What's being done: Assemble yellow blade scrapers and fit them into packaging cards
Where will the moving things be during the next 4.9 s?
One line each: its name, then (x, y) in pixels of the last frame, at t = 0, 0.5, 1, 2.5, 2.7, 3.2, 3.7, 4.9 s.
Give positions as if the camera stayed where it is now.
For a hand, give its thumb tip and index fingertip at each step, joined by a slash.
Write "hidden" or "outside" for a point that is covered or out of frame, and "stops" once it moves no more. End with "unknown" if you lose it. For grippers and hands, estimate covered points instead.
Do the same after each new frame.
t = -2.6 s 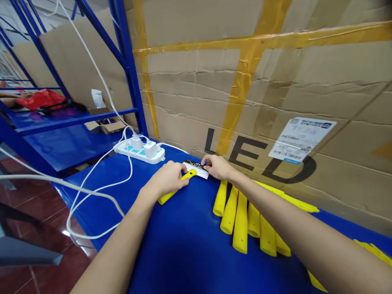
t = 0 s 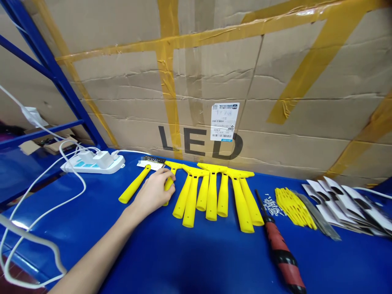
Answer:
yellow scraper handle: (170, 182) (167, 182) (166, 177) (279, 203) (279, 204) (274, 200) (270, 199) (270, 197)
left hand: (173, 184)/(175, 181) (176, 179)/(173, 175) (174, 174)/(176, 166) (279, 207)/(293, 205) (277, 208)/(289, 207) (271, 205)/(282, 202) (268, 203)/(279, 201) (269, 204)/(277, 200)

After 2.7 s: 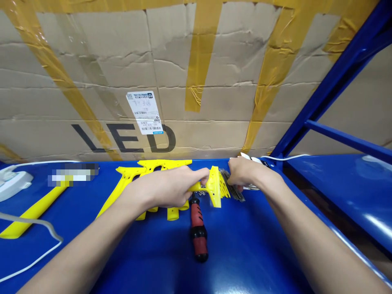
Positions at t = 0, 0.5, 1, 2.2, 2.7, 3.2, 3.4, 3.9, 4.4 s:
yellow scraper handle: (195, 187) (191, 185) (188, 184) (187, 183) (187, 183) (186, 181) (181, 177) (176, 178) (176, 181)
metal scraper blade: hidden hidden hidden hidden hidden (229, 177) (222, 171) (205, 171) (201, 176)
left hand: (190, 192)/(200, 188) (185, 190)/(196, 185) (183, 189)/(193, 184) (183, 190)/(191, 185) (182, 189)/(191, 184) (181, 187)/(191, 181) (177, 183)/(189, 173) (170, 185)/(185, 171) (173, 188)/(183, 179)
right hand: (237, 185)/(237, 189) (235, 183)/(237, 188) (236, 182)/(236, 186) (236, 183)/(237, 186) (233, 181)/(233, 181) (228, 176)/(225, 171) (216, 171)/(217, 165) (198, 176)/(210, 172) (194, 182)/(198, 176)

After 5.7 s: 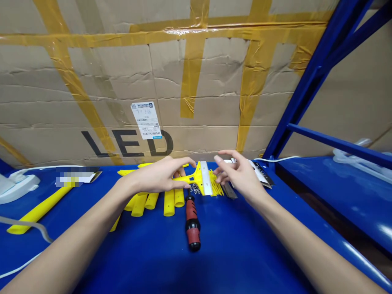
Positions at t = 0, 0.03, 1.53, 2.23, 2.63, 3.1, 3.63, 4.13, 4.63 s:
yellow scraper handle: (181, 180) (182, 179) (192, 180) (184, 178) stops
metal scraper blade: (206, 178) (206, 178) (216, 181) (207, 178) (206, 179) (205, 179) (205, 179) (213, 180) (210, 182)
yellow blade clamp plate: hidden hidden hidden (218, 179) (222, 171) (227, 169) (213, 172) (207, 180) (204, 181)
left hand: (191, 185)/(197, 168) (191, 184)/(196, 168) (201, 186)/(205, 174) (193, 182)/(197, 172) (191, 182)/(196, 172) (190, 182)/(195, 172) (190, 183)/(195, 172) (194, 184)/(199, 174) (202, 182)/(191, 188)
right hand: (214, 158)/(218, 155) (219, 155)/(222, 154) (251, 164)/(247, 159) (224, 181)/(217, 174) (225, 168)/(219, 166) (216, 165)/(227, 168) (211, 174)/(216, 158) (205, 183)/(213, 167) (201, 188)/(210, 181)

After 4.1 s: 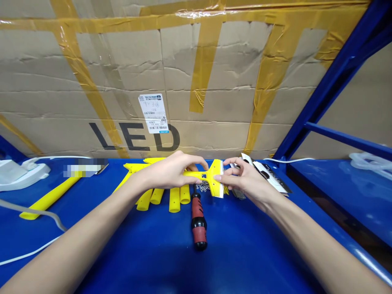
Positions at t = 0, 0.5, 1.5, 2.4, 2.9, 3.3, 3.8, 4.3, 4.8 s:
yellow scraper handle: (190, 175) (189, 176) (192, 176) (184, 178) (170, 174) (170, 174) (173, 180) (176, 177) (181, 187)
metal scraper blade: (221, 179) (219, 180) (221, 178) (213, 179) (197, 177) (197, 178) (200, 184) (203, 180) (209, 193)
yellow blade clamp plate: (215, 178) (212, 179) (215, 177) (206, 178) (191, 176) (191, 176) (194, 183) (196, 179) (202, 189)
left hand: (201, 181)/(207, 171) (210, 180)/(198, 185) (200, 181)/(213, 175) (202, 174)/(180, 180) (190, 173)/(167, 177) (190, 175)/(167, 179) (192, 180)/(170, 184) (195, 176)/(173, 181) (201, 186)/(175, 189)
right hand: (213, 181)/(221, 164) (209, 186)/(219, 179) (212, 179)/(217, 170) (208, 176)/(210, 171) (212, 192)/(206, 195) (211, 192)/(205, 196) (214, 193)/(206, 194) (216, 195)/(209, 195) (214, 178)/(216, 177)

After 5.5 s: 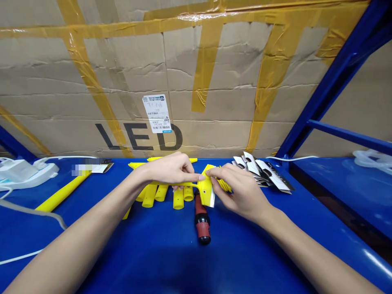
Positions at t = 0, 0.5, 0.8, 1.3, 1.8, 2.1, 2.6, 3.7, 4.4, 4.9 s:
yellow scraper handle: (183, 184) (179, 180) (177, 178) (176, 179) (174, 176) (174, 176) (176, 179) (177, 179) (176, 177) (175, 175)
metal scraper blade: (213, 192) (207, 182) (204, 179) (204, 179) (201, 176) (202, 177) (204, 179) (206, 173) (205, 170) (205, 168)
yellow blade clamp plate: (206, 185) (201, 181) (198, 178) (198, 178) (196, 175) (196, 176) (198, 178) (200, 175) (199, 173) (200, 171)
left hand: (206, 182)/(181, 187) (200, 179)/(176, 183) (196, 176)/(174, 180) (197, 175)/(174, 180) (193, 173)/(172, 179) (194, 174)/(172, 179) (196, 176)/(174, 181) (200, 174)/(183, 187) (200, 172)/(183, 185) (199, 167)/(183, 182)
right hand: (215, 179)/(207, 178) (224, 171)/(217, 170) (227, 184)/(220, 187) (222, 187)/(214, 189) (217, 190)/(210, 191) (215, 191)/(209, 192) (218, 193)/(211, 192) (207, 190)/(200, 192) (207, 191)/(194, 184) (210, 182)/(198, 178)

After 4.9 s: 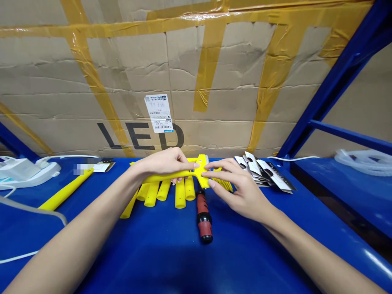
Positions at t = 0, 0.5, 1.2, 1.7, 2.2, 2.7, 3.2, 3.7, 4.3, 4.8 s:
yellow scraper handle: (178, 175) (185, 179) (198, 174) (195, 176) (194, 178) (193, 180) (173, 178) (169, 182) (170, 182) (174, 186)
metal scraper blade: (208, 167) (216, 178) (228, 175) (224, 176) (222, 177) (222, 177) (204, 154) (201, 159) (201, 161) (205, 159)
yellow blade clamp plate: (202, 171) (209, 176) (221, 174) (217, 176) (216, 176) (215, 176) hidden hidden hidden hidden
left hand: (201, 166)/(185, 182) (206, 173)/(185, 182) (204, 180)/(222, 173) (201, 183)/(221, 183) (196, 182)/(210, 182) (190, 183)/(214, 187) (193, 165)/(195, 157) (185, 170)/(189, 163) (186, 170)/(190, 164) (193, 171)/(194, 164)
right hand: (212, 181)/(201, 178) (210, 175)/(212, 179) (217, 175)/(218, 176) (214, 177)/(217, 178) (215, 176)/(214, 178) (212, 178)/(215, 179) (226, 178)/(222, 180) (221, 187)/(213, 190) (220, 177)/(217, 176) (213, 173)/(223, 171)

